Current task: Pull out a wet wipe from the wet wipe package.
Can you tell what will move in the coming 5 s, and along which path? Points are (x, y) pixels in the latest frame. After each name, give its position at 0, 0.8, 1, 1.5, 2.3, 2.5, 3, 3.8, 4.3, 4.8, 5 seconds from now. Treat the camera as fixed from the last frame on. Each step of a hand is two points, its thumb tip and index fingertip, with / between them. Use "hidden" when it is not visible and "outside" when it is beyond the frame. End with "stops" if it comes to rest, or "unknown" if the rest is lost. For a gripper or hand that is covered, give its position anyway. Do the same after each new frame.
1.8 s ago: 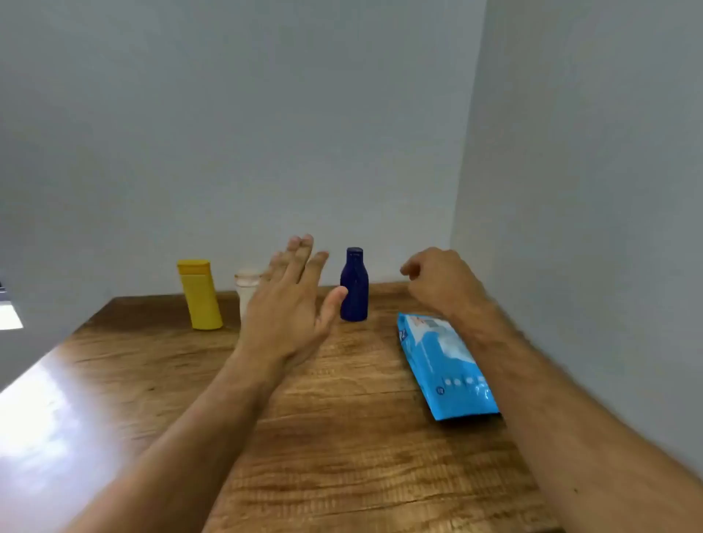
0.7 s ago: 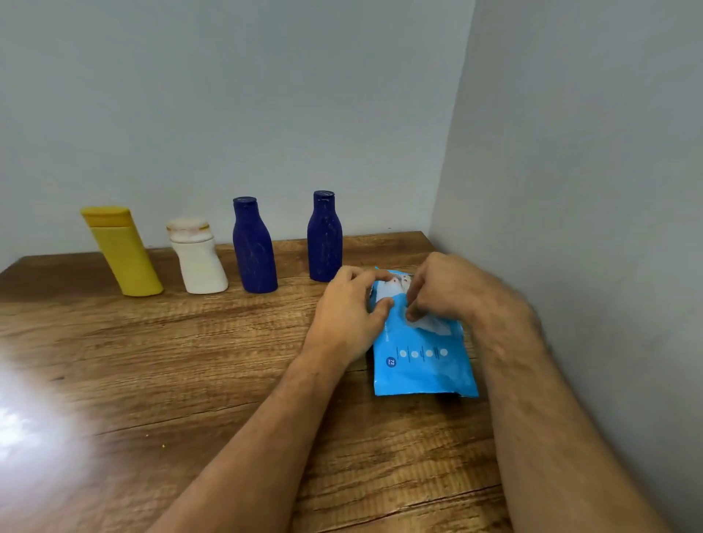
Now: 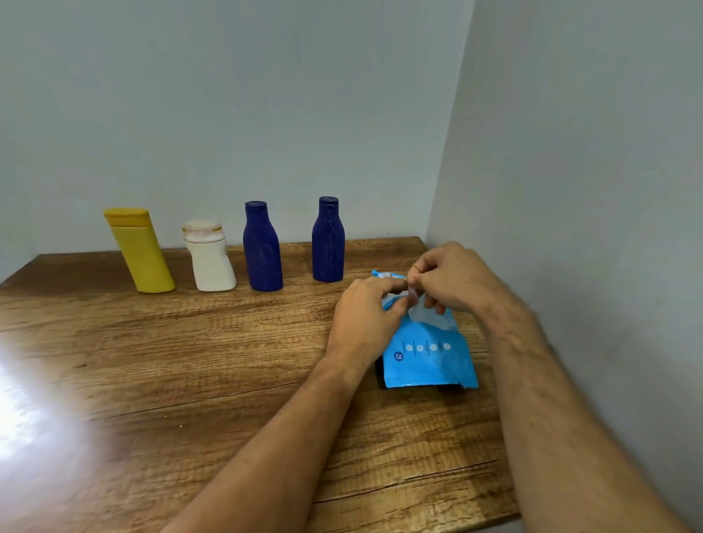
white wet wipe: (411, 299) (402, 288) (390, 280) (390, 291) (395, 266) (388, 258) (388, 237) (364, 239) (252, 293) (238, 296) (239, 301)
left hand: (413, 298)/(409, 279) (385, 274)/(397, 280) (379, 270)/(391, 283) (354, 266)/(368, 266) (355, 230)/(372, 228) (355, 226)/(374, 224) (335, 193)/(360, 189) (342, 200)/(349, 205) (235, 256)/(231, 251) (224, 266)/(234, 262) (227, 270)/(236, 265)
right hand: (418, 280)/(410, 287) (413, 267)/(406, 252) (394, 298)/(402, 274) (409, 291)/(410, 295) (415, 243)/(421, 227) (401, 254)/(398, 246) (402, 202)/(393, 207) (394, 153)/(377, 182) (262, 255)/(269, 278) (254, 248)/(252, 259) (244, 277)/(248, 269)

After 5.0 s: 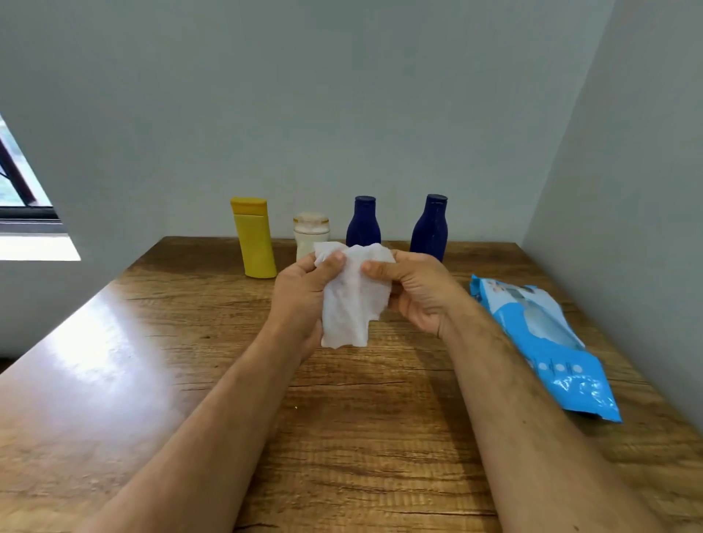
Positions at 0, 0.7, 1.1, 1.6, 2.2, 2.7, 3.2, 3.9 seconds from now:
white wet wipe: (351, 292) (351, 261) (357, 279) (345, 295) (385, 283) (366, 305) (368, 303) (359, 294)
left hand: (344, 261)/(348, 256) (305, 261)/(328, 265) (310, 265)/(343, 257) (341, 258)/(333, 232) (337, 244)/(355, 280) (350, 262)/(374, 275) (360, 306)/(363, 282) (339, 277)/(339, 264)
right hand: (362, 269)/(360, 261) (392, 260)/(391, 264) (415, 259)/(378, 250) (362, 281)/(365, 251) (379, 266)/(381, 232) (358, 294)/(362, 255) (358, 282)/(373, 252) (358, 293)/(357, 281)

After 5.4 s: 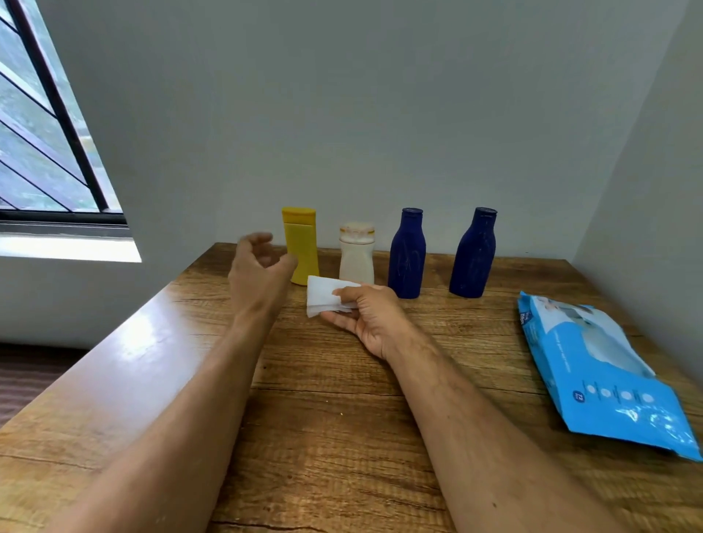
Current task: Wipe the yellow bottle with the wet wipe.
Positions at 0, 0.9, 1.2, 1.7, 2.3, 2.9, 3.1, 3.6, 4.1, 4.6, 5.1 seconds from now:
white wet wipe: (328, 296) (338, 290) (361, 261) (382, 263) (367, 276) (371, 287) (364, 323) (366, 282) (361, 291) (350, 320) (352, 298)
yellow bottle: (302, 245) (297, 242) (318, 256) (336, 280) (349, 293) (350, 284) (350, 295) (351, 294) (352, 291) (340, 287) (344, 288)
left hand: (294, 258)/(274, 238) (308, 228)/(286, 229) (312, 243)/(328, 250) (349, 261)/(365, 266) (326, 260)/(363, 269) (325, 251)/(367, 264) (328, 260)/(365, 275) (330, 261)/(364, 270) (331, 261)/(368, 269) (317, 258)/(363, 275) (324, 258)/(364, 266)
right hand: (329, 299)/(334, 290) (344, 293)/(350, 284) (368, 260)/(369, 249) (393, 264)/(387, 248) (368, 273)/(362, 256) (367, 287)/(359, 268) (361, 326)/(349, 314) (362, 277)/(356, 260) (356, 281)/(350, 266) (339, 317)/(332, 303) (343, 292)/(338, 276)

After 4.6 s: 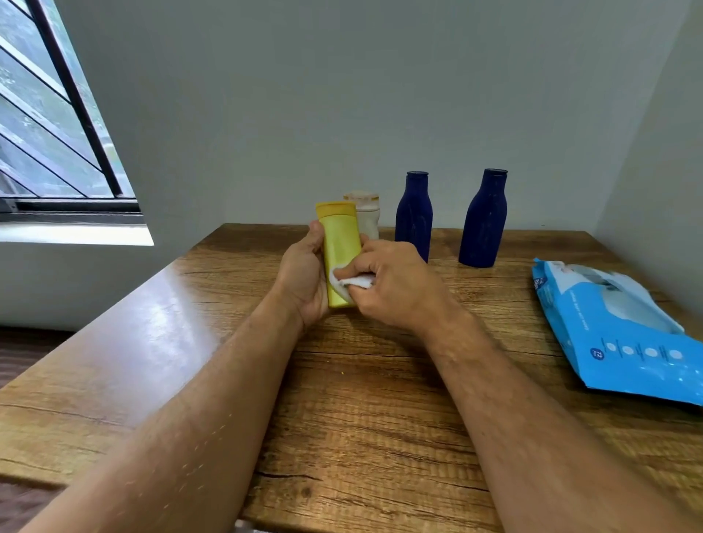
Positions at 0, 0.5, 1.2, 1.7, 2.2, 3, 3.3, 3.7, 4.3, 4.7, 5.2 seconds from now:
white wet wipe: (349, 282) (351, 260) (361, 261) (365, 231) (353, 256) (360, 264) (352, 270) (360, 261) (370, 239) (358, 272) (359, 278)
yellow bottle: (341, 253) (344, 253) (352, 256) (359, 256) (341, 248) (329, 239) (331, 242) (351, 251) (365, 267) (341, 256) (347, 256)
left hand: (317, 224)/(364, 240) (323, 223)/(365, 233) (329, 223)/(372, 234) (339, 222)/(376, 228) (323, 218)/(363, 230) (300, 208)/(343, 214) (307, 212)/(349, 219) (329, 217)/(373, 226) (352, 230)/(385, 234) (320, 221)/(367, 231) (333, 221)/(374, 231)
right hand: (337, 278)/(331, 266) (342, 253)/(336, 239) (349, 255)/(348, 241) (361, 223)/(361, 211) (350, 245)/(340, 236) (360, 257)/(345, 249) (347, 263)/(335, 254) (356, 253)/(347, 239) (371, 227)/(363, 216) (360, 261)/(345, 253) (356, 269)/(343, 260)

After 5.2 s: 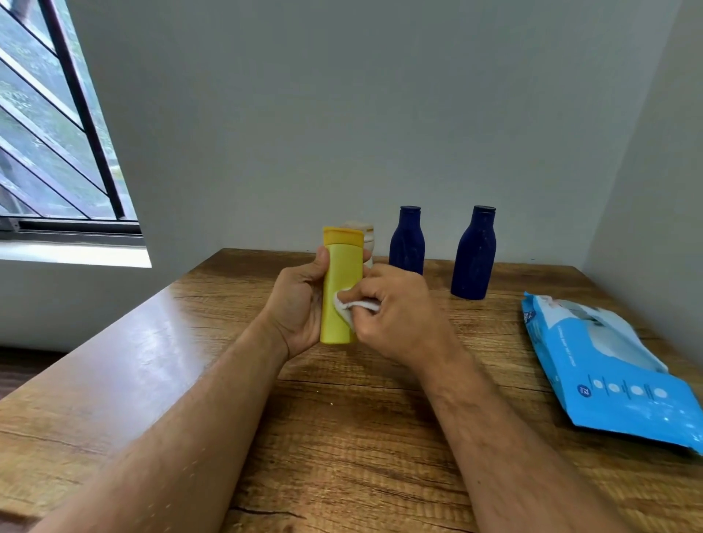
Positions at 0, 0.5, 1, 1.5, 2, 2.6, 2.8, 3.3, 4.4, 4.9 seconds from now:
white wet wipe: (351, 307) (376, 263) (363, 260) (344, 312) (350, 276) (345, 282) (350, 277) (352, 292) (370, 273) (382, 262)
yellow bottle: (341, 285) (335, 290) (335, 299) (326, 290) (350, 301) (345, 295) (351, 299) (319, 280) (341, 269) (353, 276)
left hand: (327, 250)/(368, 260) (358, 259)/(361, 273) (305, 255)/(348, 265) (297, 245)/(338, 262) (331, 257)/(369, 260) (321, 254)/(366, 265) (331, 254)/(372, 263) (288, 245)/(330, 249) (353, 294)/(351, 247) (358, 298)/(363, 249)
right hand: (349, 298)/(337, 288) (380, 250)/(376, 241) (369, 254)/(367, 243) (344, 313)/(334, 305) (349, 269)/(341, 259) (343, 278)/(336, 269) (345, 272)/(338, 263) (344, 287)/(336, 283) (356, 266)/(351, 259) (372, 251)/(368, 242)

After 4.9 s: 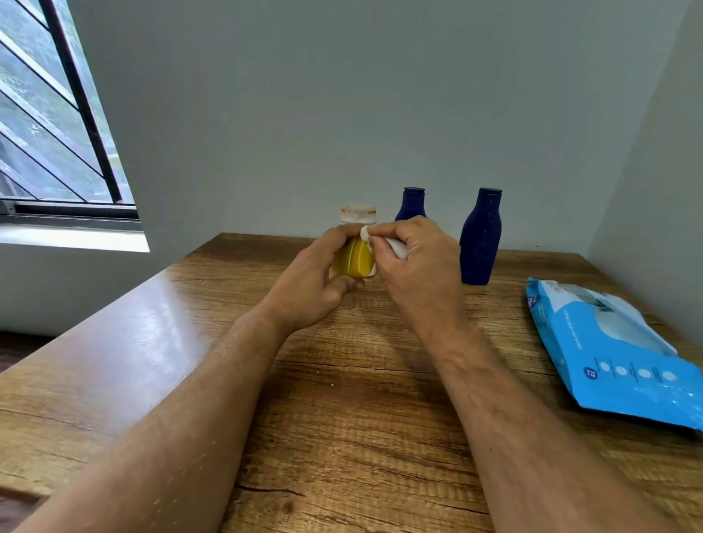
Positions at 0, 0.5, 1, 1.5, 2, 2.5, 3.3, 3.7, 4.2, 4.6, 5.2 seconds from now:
white wet wipe: (383, 243) (382, 247) (388, 242) (374, 238) (377, 244) (380, 238) (395, 237) (371, 247) (367, 249) (344, 277) (343, 286)
yellow bottle: (353, 258) (353, 255) (351, 250) (356, 258) (351, 250) (341, 271) (354, 269) (342, 264) (339, 265) (325, 262) (325, 263)
left hand: (358, 282)/(364, 231) (364, 280)/(359, 227) (380, 271)/(361, 225) (380, 262)/(364, 219) (378, 260)/(354, 213) (379, 247)/(334, 217) (355, 228)/(376, 234) (324, 224)/(355, 239) (322, 224)/(354, 244) (298, 227)/(333, 241) (300, 223)/(334, 243)
right hand: (373, 231)/(369, 223) (371, 238)/(366, 231) (381, 231)/(375, 224) (366, 228)/(365, 221) (365, 237)/(364, 227) (386, 226)/(383, 219) (372, 227)/(386, 213) (370, 240)/(366, 229) (369, 247)/(359, 232) (354, 272)/(335, 270) (348, 285)/(330, 273)

